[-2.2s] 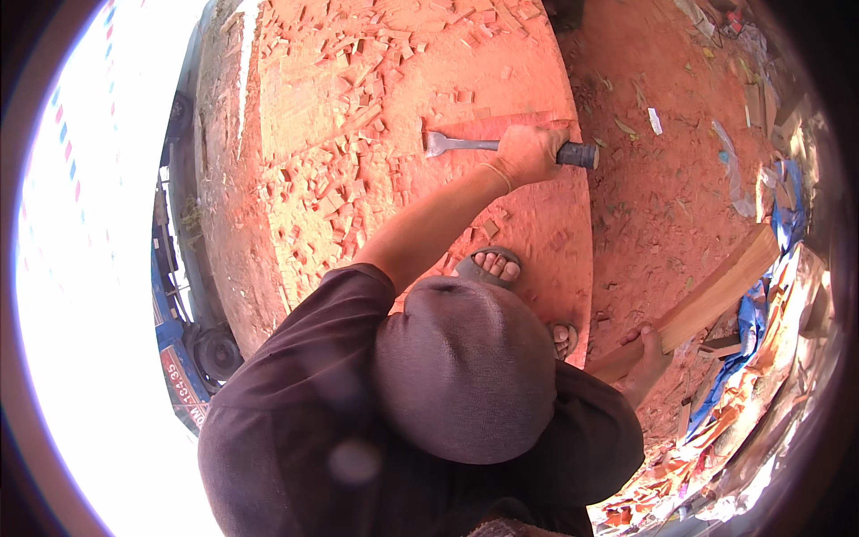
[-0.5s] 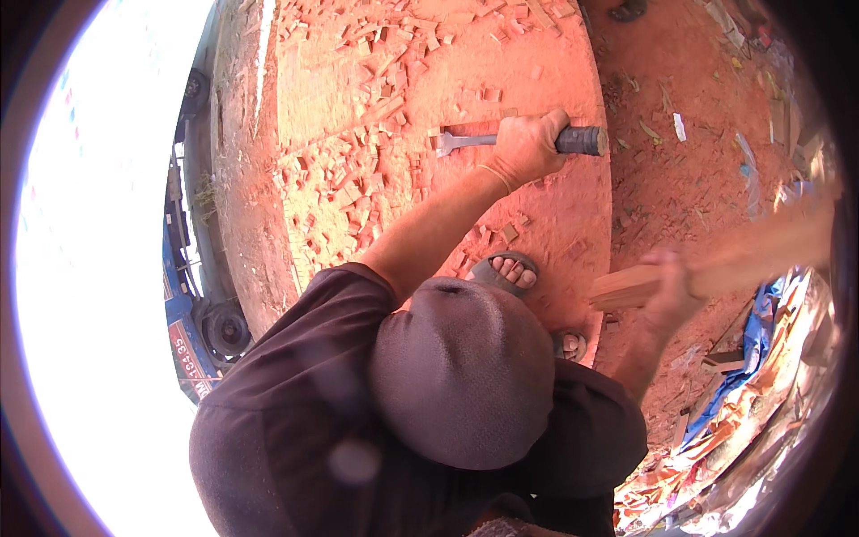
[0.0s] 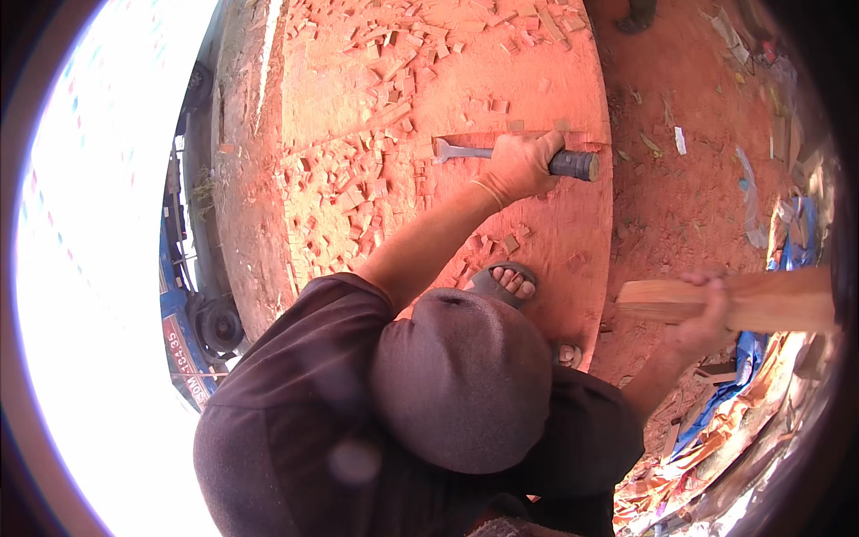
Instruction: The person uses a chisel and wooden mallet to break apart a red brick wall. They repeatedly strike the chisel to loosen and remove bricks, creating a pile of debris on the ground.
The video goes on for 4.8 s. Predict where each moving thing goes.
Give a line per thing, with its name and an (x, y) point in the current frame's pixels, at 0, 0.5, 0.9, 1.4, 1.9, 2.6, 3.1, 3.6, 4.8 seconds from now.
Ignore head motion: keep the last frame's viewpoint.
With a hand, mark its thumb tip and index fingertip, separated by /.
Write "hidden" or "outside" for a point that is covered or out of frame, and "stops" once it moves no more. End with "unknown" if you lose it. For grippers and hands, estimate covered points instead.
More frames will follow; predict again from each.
steel chisel with black handle: (517, 157) (514, 152) (514, 156) (503, 149) (511, 174) (641, 229) (641, 229) (646, 219) (633, 217)
long wooden block mallet: (732, 302) (726, 285) (735, 285) (716, 261) (641, 296) (646, 398) (664, 501) (673, 458) (661, 330)
left hand: (555, 167)/(550, 154) (551, 153)/(548, 140) (552, 166)/(551, 153) (541, 152)/(539, 140) (553, 189)/(552, 179) (644, 267)/(655, 261) (652, 270)/(661, 263) (661, 254)/(669, 249) (651, 258)/(664, 252)
right hand: (702, 269)/(703, 262) (690, 251)/(690, 243) (694, 266)/(694, 258) (658, 262)/(663, 249) (599, 326)/(605, 324) (608, 396)/(612, 395) (678, 486)/(675, 475) (675, 428)/(673, 420) (621, 345)/(629, 344)

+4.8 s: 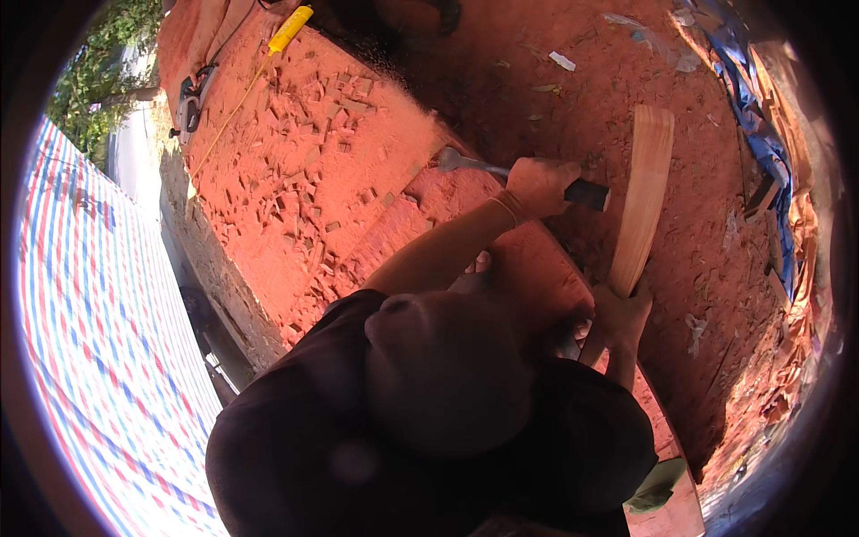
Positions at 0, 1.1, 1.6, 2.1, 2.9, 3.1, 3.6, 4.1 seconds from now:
steel chisel with black handle: (523, 179) (535, 210) (542, 157) (541, 131) (535, 125) (534, 126) (532, 135) (525, 176)
long wooden block mallet: (635, 238) (717, 308) (705, 326) (715, 305) (756, 236) (648, 154) (642, 164) (684, 295)
left hand: (570, 192)/(574, 178) (568, 230)/(577, 218) (578, 166)/(582, 149) (583, 137)/(582, 113) (571, 129)/(570, 109) (571, 133)/(571, 112) (569, 144)/(569, 128) (557, 183)/(560, 166)
right hand: (608, 283)/(617, 275) (672, 308)/(677, 301) (683, 321)/(680, 317) (705, 301)/(704, 293) (779, 196)/(765, 189) (668, 193)/(668, 195) (653, 207)/(664, 200) (650, 310)/(655, 312)

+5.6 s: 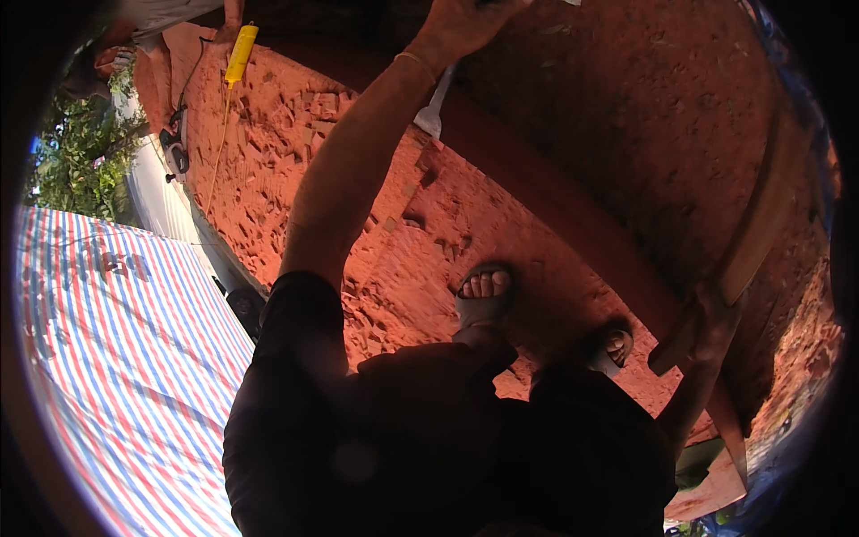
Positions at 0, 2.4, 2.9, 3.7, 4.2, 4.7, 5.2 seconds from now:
steel chisel with black handle: (452, 56) (449, 63) (466, 59) (469, 76) (403, 119) (574, 134) (516, 110)
long wooden block mallet: (749, 251) hidden (757, 81) (680, 82) (731, 258) (761, 291) (738, 251)
left hand: outside (509, 1)/outside (520, 7)/outside (523, 42)/(500, 21) (452, 89)/(428, 88) (646, 134)/(622, 91) (577, 93)/(565, 68)

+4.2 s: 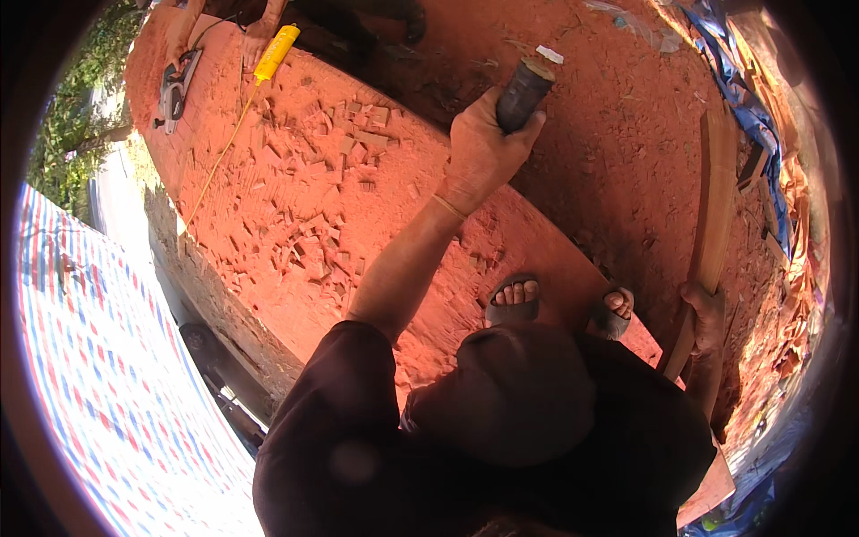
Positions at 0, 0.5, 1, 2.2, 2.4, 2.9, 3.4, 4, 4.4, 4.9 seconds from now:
steel chisel with black handle: (493, 134) (618, 160) (557, 145) (544, 123) (542, 121) (535, 120) (533, 121) (534, 126) (536, 145) (538, 124)
long wooden block mallet: (710, 242) (733, 259) (710, 243) (818, 233) (831, 218) (716, 88) (698, 107) (725, 98) (667, 140) (738, 173)
left hand: (540, 118)/(517, 115) (662, 161)/(649, 135) (603, 136)/(595, 118) (584, 108)/(572, 88) (581, 102)/(570, 88) (571, 99)/(563, 86) (568, 103)/(561, 90) (567, 108)/(560, 95) (575, 132)/(565, 118) (575, 115)/(568, 97)
right hand: (687, 284)/(687, 275) (684, 319)/(681, 293) (678, 283)/(677, 256) (810, 228)/(804, 213) (835, 203)/(826, 191) (719, 140)/(720, 129) (715, 150)/(717, 143) (718, 124)/(718, 122) (669, 173)/(672, 166) (722, 203)/(720, 201)

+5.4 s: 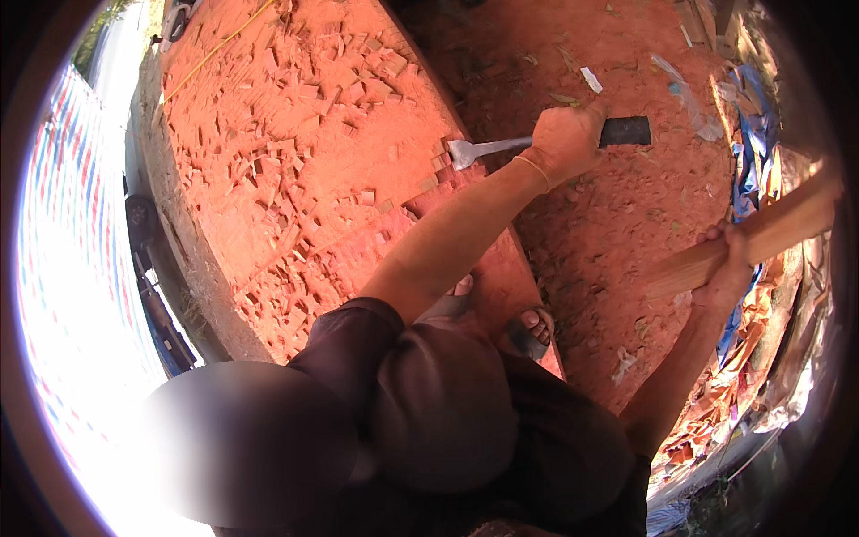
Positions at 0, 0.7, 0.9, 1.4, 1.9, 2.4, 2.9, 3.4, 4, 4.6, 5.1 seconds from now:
steel chisel with black handle: (550, 140) (551, 189) (550, 160) (548, 141) (539, 135) (531, 136) (524, 164) (550, 162) (543, 164) (537, 160) (531, 169)
long wooden block mallet: (749, 242) (790, 298) (778, 292) (794, 287) (786, 221) (763, 191) (674, 229) (722, 296) (746, 297) (658, 219) (655, 232)
left hand: (594, 147)/(591, 125) (591, 210)/(595, 187) (595, 182)/(596, 160) (591, 151)/(589, 128) (581, 138)/(580, 117) (574, 140)/(576, 120) (564, 180)/(567, 156) (586, 179)/(588, 152) (586, 179)/(587, 155) (576, 176)/(578, 152) (568, 180)/(573, 157)
right hand: (725, 226)/(724, 220) (806, 275)/(799, 269) (790, 268)/(783, 264) (816, 253)/(807, 245) (772, 216)/(767, 212) (739, 220)/(741, 217) (659, 281)/(667, 272) (692, 319)/(692, 316) (734, 275)/(730, 275) (665, 258)/(666, 252) (645, 270)/(651, 262)

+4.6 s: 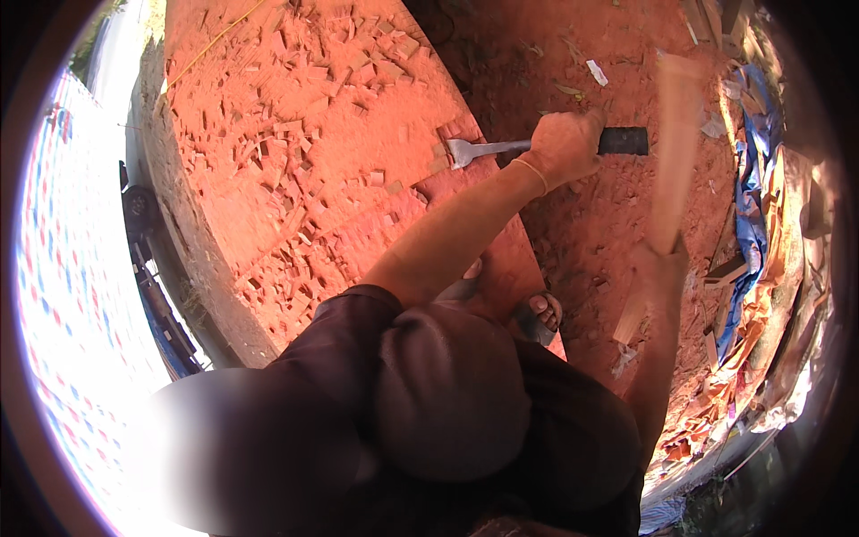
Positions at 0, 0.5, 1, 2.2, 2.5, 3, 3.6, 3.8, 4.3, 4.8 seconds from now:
steel chisel with black handle: (548, 145) (541, 153) (550, 157) (538, 173) (538, 161) (534, 153) (533, 160) (533, 160) (528, 158) (503, 111)
long wooden block mallet: (667, 205) (664, 218) (686, 326) (789, 295) (748, 340) (576, 261) (659, 259) (751, 345) (738, 319) (681, 293)
left hand: (586, 161)/(588, 138) (578, 165)/(583, 143) (582, 170)/(586, 147) (582, 186)/(581, 164) (577, 175)/(578, 157) (575, 160)/(573, 139) (572, 166)/(574, 146) (572, 170)/(574, 150) (567, 168)/(568, 150) (556, 96)/(540, 81)
right hand: (673, 245)/(674, 239) (654, 255)/(660, 249) (657, 324)/(652, 326) (804, 270)/(795, 263) (751, 331)/(744, 316) (569, 299)/(573, 293) (629, 301)/(637, 295) (761, 319)/(754, 314) (727, 289)/(723, 283) (640, 315)/(645, 310)

